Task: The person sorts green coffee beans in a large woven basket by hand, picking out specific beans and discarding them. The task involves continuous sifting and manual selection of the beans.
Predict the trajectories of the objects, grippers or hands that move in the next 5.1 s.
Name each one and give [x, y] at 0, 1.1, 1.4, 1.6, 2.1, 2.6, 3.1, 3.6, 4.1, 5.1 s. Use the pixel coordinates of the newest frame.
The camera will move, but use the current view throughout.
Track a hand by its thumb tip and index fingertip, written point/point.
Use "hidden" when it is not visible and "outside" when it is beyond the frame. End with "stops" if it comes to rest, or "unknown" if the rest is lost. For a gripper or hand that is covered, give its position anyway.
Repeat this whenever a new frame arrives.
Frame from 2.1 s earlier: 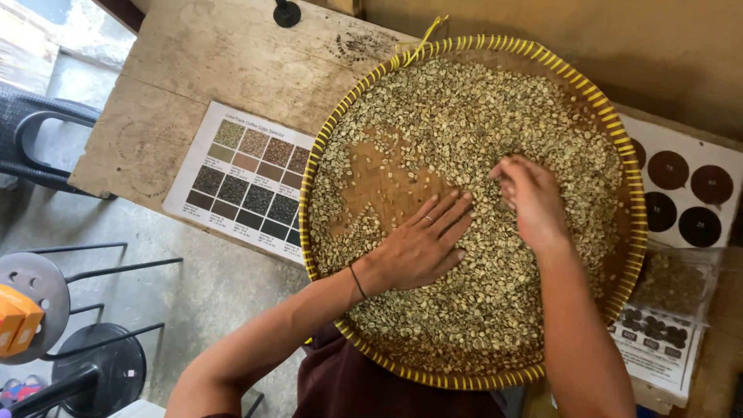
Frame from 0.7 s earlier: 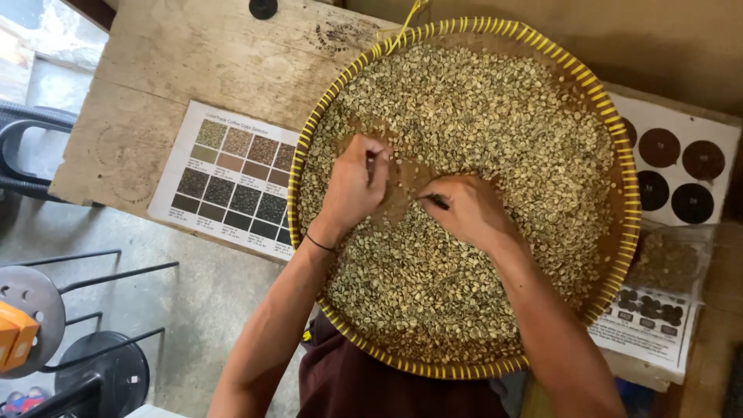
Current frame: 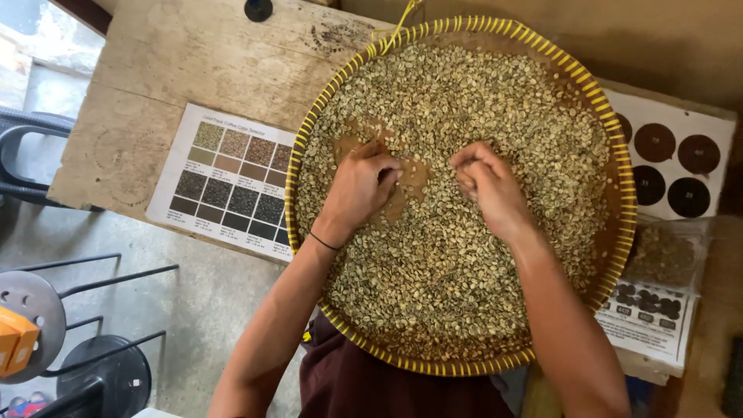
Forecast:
left hand: [401, 177]/[401, 173] [449, 188]/[446, 185] [425, 177]/[430, 160] [376, 148]/[373, 119] [440, 200]/[444, 157] [395, 172]/[402, 135] [403, 220]/[402, 210] [387, 178]/[385, 179] [398, 186]/[397, 184] [443, 208]/[445, 201]
right hand: [467, 171]/[454, 169] [435, 157]/[418, 176] [469, 144]/[473, 172] [505, 133]/[509, 166] [527, 136]/[522, 168] [515, 137]/[512, 168] [505, 140]/[505, 171] [428, 212]/[419, 207] [436, 214]/[428, 210] [452, 164]/[447, 190]

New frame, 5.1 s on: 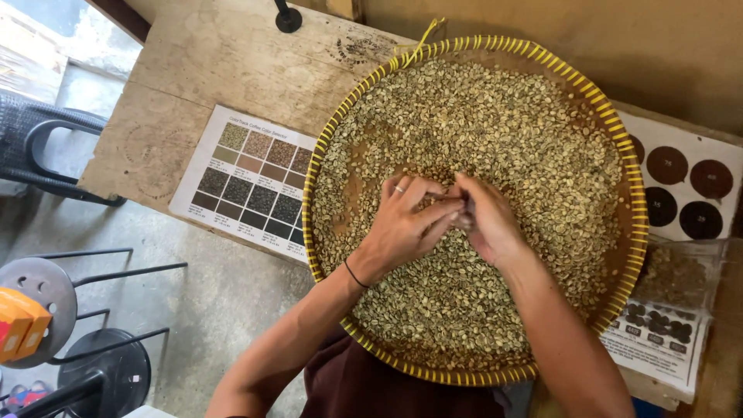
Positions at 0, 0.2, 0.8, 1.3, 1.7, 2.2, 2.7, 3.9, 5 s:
left hand: [455, 216]/[456, 209] [408, 171]/[405, 154] [455, 236]/[457, 190] [410, 177]/[414, 171] [411, 178]/[415, 175] [414, 178]/[405, 171] [439, 200]/[438, 198] [425, 183]/[429, 171] [441, 191]/[437, 185]
right hand: [465, 173]/[458, 198] [498, 163]/[487, 191] [522, 153]/[518, 184] [517, 154]/[512, 184] [514, 156]/[510, 187] [484, 166]/[481, 194] [484, 163]/[487, 196] [497, 159]/[506, 196] [489, 160]/[495, 196]

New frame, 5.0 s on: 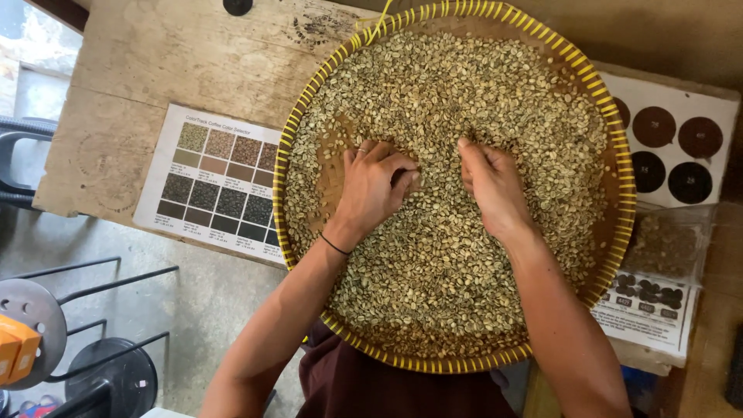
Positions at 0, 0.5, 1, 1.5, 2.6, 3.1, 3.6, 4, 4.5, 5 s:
left hand: [417, 176]/[413, 170] [437, 175]/[430, 173] [478, 242]/[493, 196] [410, 181]/[403, 138] [445, 191]/[451, 190] [471, 172]/[468, 168] [495, 261]/[504, 240] [468, 216]/[484, 176] [418, 186]/[428, 150] [460, 244]/[478, 210]
right hand: [464, 140]/[473, 178] [457, 149]/[448, 175] [520, 124]/[519, 161] [515, 121]/[507, 159] [497, 127]/[495, 164] [475, 144]/[464, 164] [538, 115]/[528, 156] [538, 120]/[518, 162] [541, 117]/[520, 159] [572, 115]/[533, 154]

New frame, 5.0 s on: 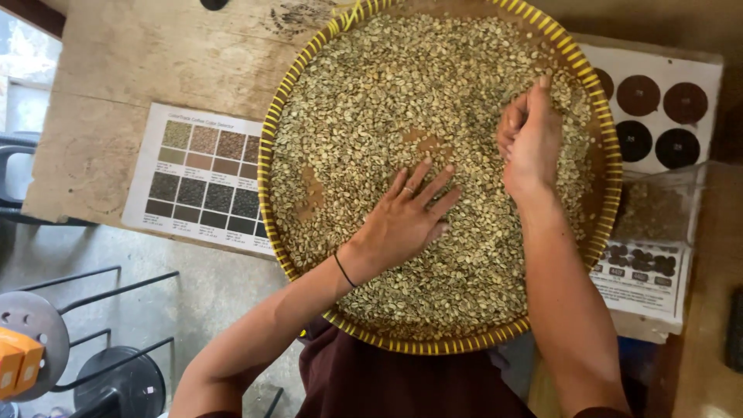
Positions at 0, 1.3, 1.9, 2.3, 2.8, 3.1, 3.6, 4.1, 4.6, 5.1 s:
handful of dark defective coffee beans: hidden hidden hidden hidden hidden hidden hidden [449, 139] [459, 176] [468, 211]
left hand: [447, 222]/[462, 186] [485, 142]/[489, 97] [457, 194]/[468, 144] [415, 177]/[423, 140] [413, 96]/[413, 90] [408, 97]/[405, 92] [390, 70]/[387, 70] [448, 110]/[447, 111] [501, 195]/[500, 189] [439, 114]/[444, 100]
right hand: [548, 81]/[512, 124] [500, 88]/[488, 126] [504, 98]/[487, 116] [457, 121]/[461, 102] [438, 143]/[437, 138] [440, 119]/[437, 111] [412, 94]/[409, 86] [455, 105]/[445, 110] [500, 146]/[497, 168] [478, 194]/[463, 183]

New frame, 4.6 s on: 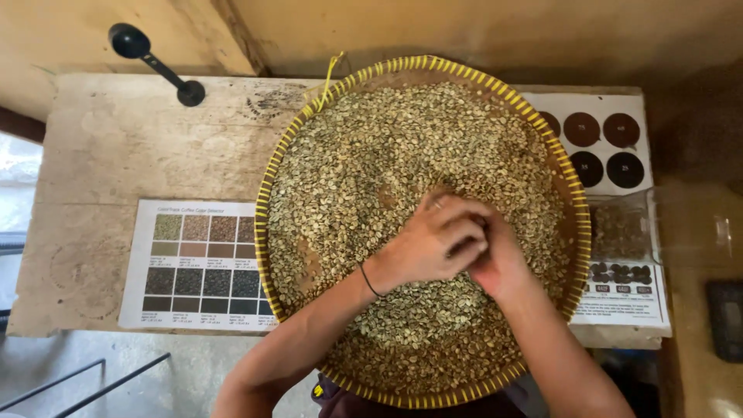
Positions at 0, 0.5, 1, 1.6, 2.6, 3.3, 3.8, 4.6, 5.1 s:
handful of dark defective coffee beans: [444, 233] [458, 263] [478, 271] [466, 266] hidden hidden hidden hidden hidden
left hand: [486, 249]/[484, 243] [416, 178]/[417, 165] [419, 173]/[426, 165] [420, 178]/[416, 176] [429, 260]/[416, 223] [427, 264]/[403, 215] [420, 256]/[400, 212] [387, 249]/[394, 235] [386, 255]/[394, 260]
right hand: [475, 201]/[477, 222] [465, 246]/[449, 237] [487, 253]/[472, 249] [472, 244]/[460, 244] [641, 228]/[623, 274] [725, 237]/[696, 220] [441, 266]/[466, 216] [455, 255]/[442, 244] [453, 262]/[461, 267]

